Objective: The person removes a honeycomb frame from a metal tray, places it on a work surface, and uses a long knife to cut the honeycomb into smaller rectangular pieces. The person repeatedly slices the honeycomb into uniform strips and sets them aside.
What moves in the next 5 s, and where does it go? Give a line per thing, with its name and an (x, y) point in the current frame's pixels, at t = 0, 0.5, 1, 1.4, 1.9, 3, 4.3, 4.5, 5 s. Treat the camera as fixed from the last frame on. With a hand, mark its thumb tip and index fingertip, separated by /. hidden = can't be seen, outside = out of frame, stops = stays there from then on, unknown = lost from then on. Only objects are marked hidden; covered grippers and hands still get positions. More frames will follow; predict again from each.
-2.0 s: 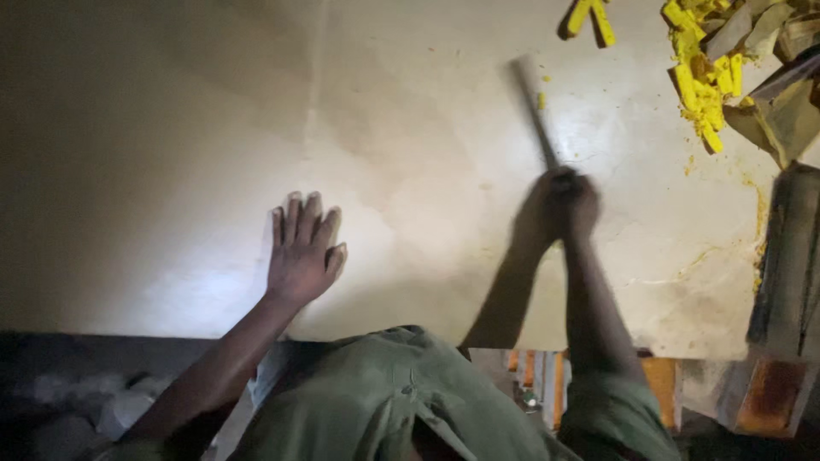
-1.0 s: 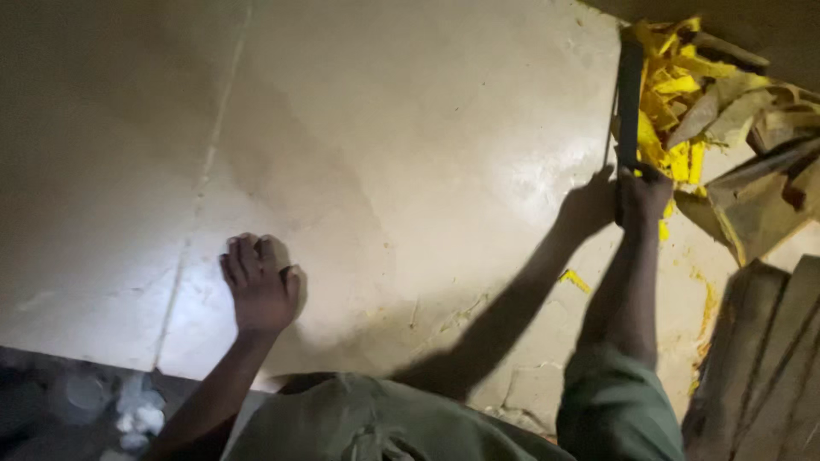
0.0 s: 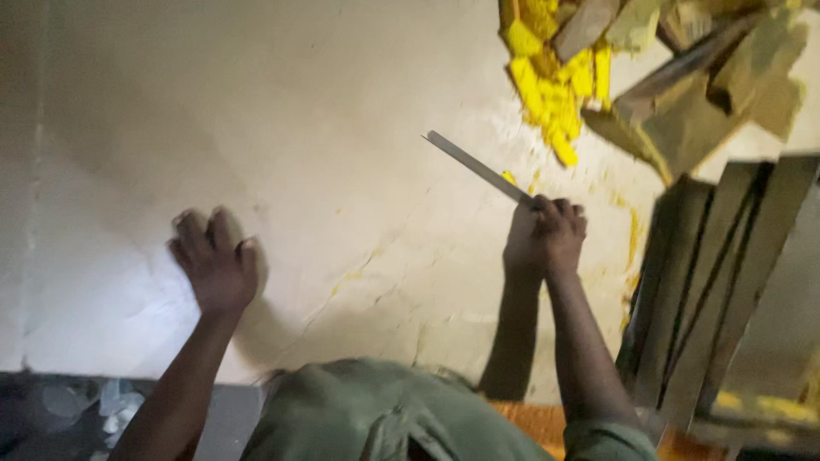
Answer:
long pointed knife with black handle: (489, 175) (531, 41) (600, 282) stops
long round-tipped knife: hidden hidden (624, 363) (624, 363) (624, 363) (624, 363) (577, 302) (528, 269) (283, 176)
rectangular metal baking tray: (538, 420) (538, 420) (538, 420) (528, 419) (525, 423) outside (364, 248) (379, 244) (395, 238)
yellow rectangular cake slab: (538, 423) (538, 423) (538, 423) (527, 417) (523, 420) hidden (360, 250) (374, 248) (387, 242)
pile of yellow cake trimmings: (553, 74) outside hidden hidden hidden hidden outside stops
heap of crumpled used paper liners: (698, 90) (714, 55) hidden hidden hidden hidden (637, 84) stops
left hand: (254, 243)/(219, 212) (239, 250)/(204, 216) (260, 259)/(243, 218) (357, 378)/(370, 337) (403, 368)/(422, 329) outside (233, 238)/(203, 209) (250, 208)/(222, 184) (250, 199)/(235, 184)
right hand: (538, 219)/(536, 202) (562, 100)/(563, 99) (586, 317)/(620, 317) (445, 443)/(462, 444) (465, 421)/(467, 420) unknown

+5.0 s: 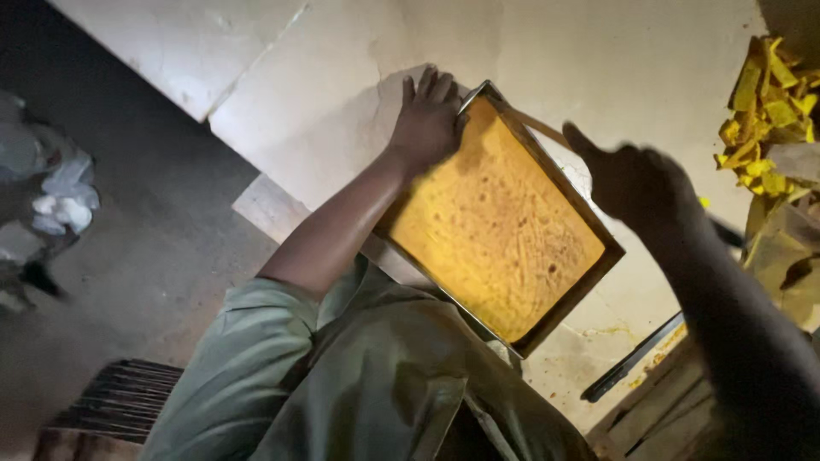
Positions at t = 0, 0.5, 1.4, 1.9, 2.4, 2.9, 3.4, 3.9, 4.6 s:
long round-tipped knife: (557, 136) (741, 309) (590, 300) outside (471, 326) (506, 365) (447, 212) (384, 292) (611, 365)
rectangular metal baking tray: (500, 224) (493, 214) (521, 221) (503, 237) (505, 237) (496, 241) (503, 248) (505, 236) (498, 251)
yellow rectangular cake slab: (497, 224) (490, 210) (487, 241) (478, 241) (487, 220) (483, 220) (493, 241) (498, 250) (464, 223)
left hand: (463, 121)/(455, 99) (461, 119)/(452, 100) (473, 130)/(487, 129) (429, 154)/(437, 116) (412, 149)/(402, 129) (410, 147)/(405, 131) (414, 168)/(415, 147) (476, 133)/(467, 121) (461, 116)/(466, 114)
right hand: (591, 176)/(566, 131) (642, 257)/(623, 224) (576, 324)/(594, 295) (564, 399)/(540, 368) (377, 268)/(371, 251) (516, 388)/(513, 368) (429, 256)/(457, 216) (399, 221)/(406, 201) (583, 370)/(599, 365)

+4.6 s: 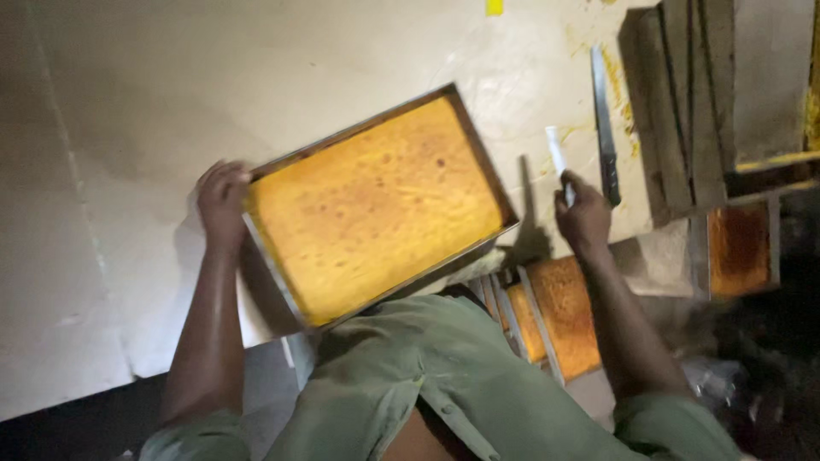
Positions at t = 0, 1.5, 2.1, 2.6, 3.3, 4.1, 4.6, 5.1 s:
rectangular metal baking tray: (381, 207) (312, 189) (315, 190) (394, 154) (815, 114) hidden hidden hidden
yellow rectangular cake slab: (378, 207) hidden hidden (214, 206) (214, 206) (214, 206) (323, 197) (323, 211)
yellow-stained newspaper liner: hidden hidden hidden (241, 168) (241, 168) (241, 168) (241, 168) (308, 172)
left hand: (245, 175)/(247, 170) (171, 224)/(169, 208) (181, 203)/(186, 182) (223, 203)/(240, 182) (572, 202)/(590, 153) (374, 281)/(362, 264) (163, 216)/(148, 193) (199, 178)/(196, 172)
right hand: (555, 190)/(561, 172) (441, 182)/(439, 182) (434, 173)/(444, 156) (553, 201)/(571, 155) (784, 200)/outside (524, 136)/(522, 130) (432, 126)/(430, 121) (446, 151)/(451, 145)

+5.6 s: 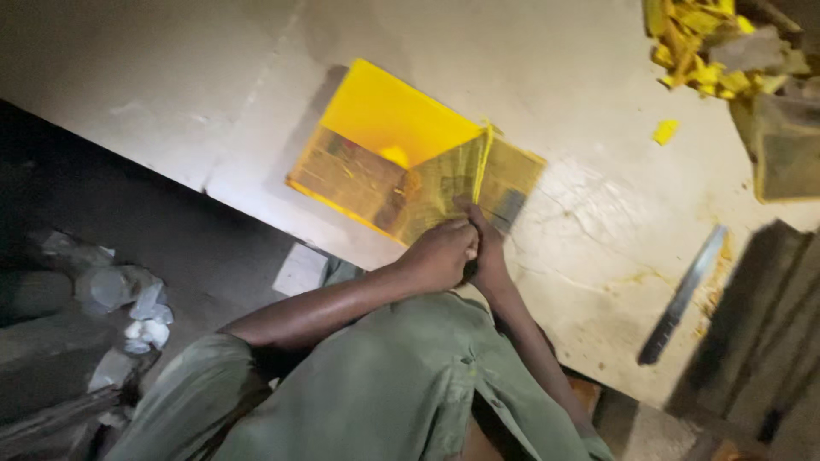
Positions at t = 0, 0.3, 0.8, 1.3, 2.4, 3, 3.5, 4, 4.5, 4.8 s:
yellow rectangular cake slab: (410, 151) (410, 151) (417, 154) (414, 179) (417, 170) (417, 170) (427, 186) (427, 170) (421, 179) (419, 172)
yellow-stained newspaper liner: (468, 173) (568, 199) hidden hidden (783, 147) stops
yellow-stained newspaper liner: (359, 183) (359, 183) (405, 205) (394, 222) hidden (812, 196) stops
left hand: (468, 250)/(468, 242) (475, 259)/(475, 242) (324, 150)/(327, 139) (320, 153)/(322, 145) (284, 189)/(268, 165) (402, 267)/(410, 253) (313, 137)/(325, 194) (481, 9)/(491, 10) (261, 131)/(302, 147) (374, 184)/(399, 176)
right hand: (466, 231)/(467, 206) (659, 243)/(648, 224) (628, 117)/(659, 86) (530, 177)/(533, 166) unknown

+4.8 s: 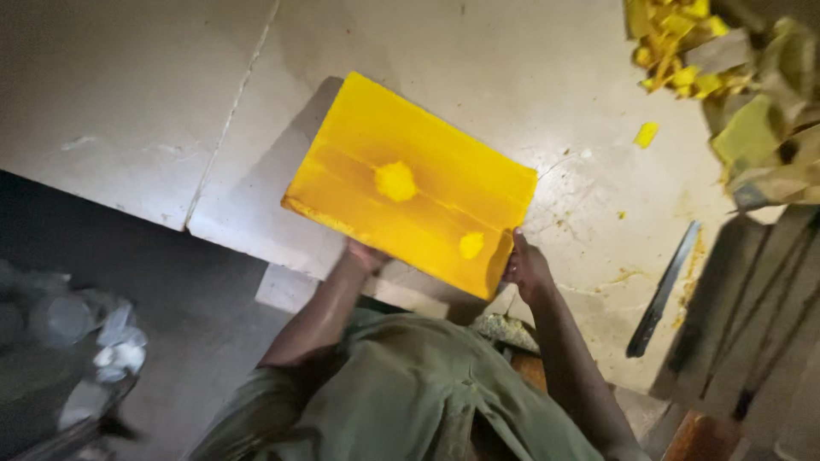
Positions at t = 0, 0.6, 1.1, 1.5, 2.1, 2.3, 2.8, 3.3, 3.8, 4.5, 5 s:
long pointed knife with black handle: (664, 288) (664, 288) (664, 288) (664, 288) (664, 288) (664, 288) (671, 277) (621, 278) (451, 165) (448, 174) (435, 205)
yellow rectangular cake slab: (410, 183) (457, 85) (457, 85) (457, 85) (455, 106) (438, 138) (415, 197) (425, 191) (427, 198) stops
left hand: (368, 203)/(392, 192) (312, 113)/(278, 86) (547, 331)/(561, 294) (296, 161)/(287, 125) (438, 36)/outside (423, 69)/(421, 33) (365, 221)/(364, 179) (324, 237)/(304, 176) (326, 249)/(316, 172) (380, 266)/(407, 215) (386, 258)/(413, 210)
right hand: (525, 234)/(506, 244) (498, 293)/(501, 290) (380, 306)/(368, 277) (600, 193)/(635, 192) (558, 67)/(570, 58) (530, 113)/(535, 109) (627, 275)/(653, 270) (576, 310)/(586, 304) (424, 214)/(442, 202) (410, 216)/(434, 213) (412, 235)/(433, 221)

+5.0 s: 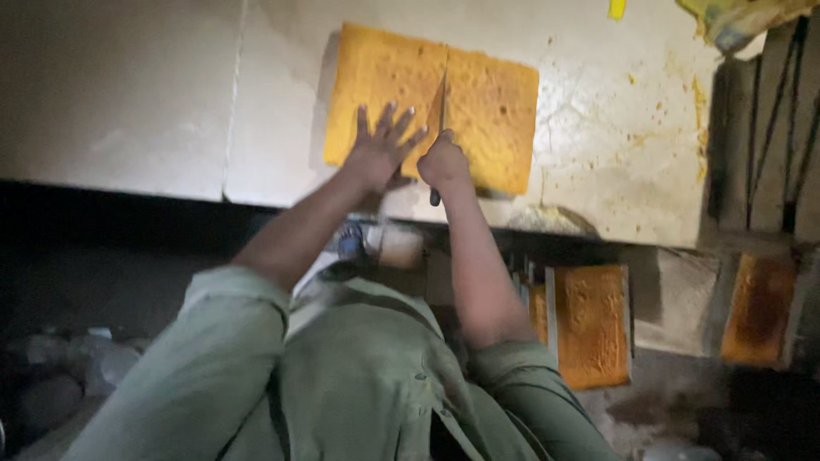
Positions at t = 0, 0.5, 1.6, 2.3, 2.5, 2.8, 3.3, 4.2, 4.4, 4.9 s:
long pointed knife with black handle: (443, 122) (439, 208) (402, 63) (418, 161) (479, 136) (491, 100) (492, 96) (478, 225) (482, 255) (592, 256)
yellow rectangular cake slab: (432, 110) (432, 110) (432, 110) (432, 110) (432, 110) (432, 110) (432, 110) (432, 110) (435, 110) (573, 108)
left hand: (411, 184)/(425, 129) (407, 187)/(418, 128) (362, 180)/(354, 116) (362, 177)/(352, 112) (359, 180)/(348, 116) (356, 184)/(347, 121) (457, 206)/(465, 153) (443, 178)/(446, 145) (356, 123)/(353, 76) (533, 137)/(516, 82)
right hand: (430, 155)/(445, 138) (429, 236)/(448, 211) (387, 107)/(413, 80) (404, 228)/(421, 211) (465, 189)/(486, 165) (479, 147)/(502, 120) (475, 146)/(504, 116) (469, 256)/(483, 237) (464, 311)/(487, 289) (552, 295)/(559, 295)

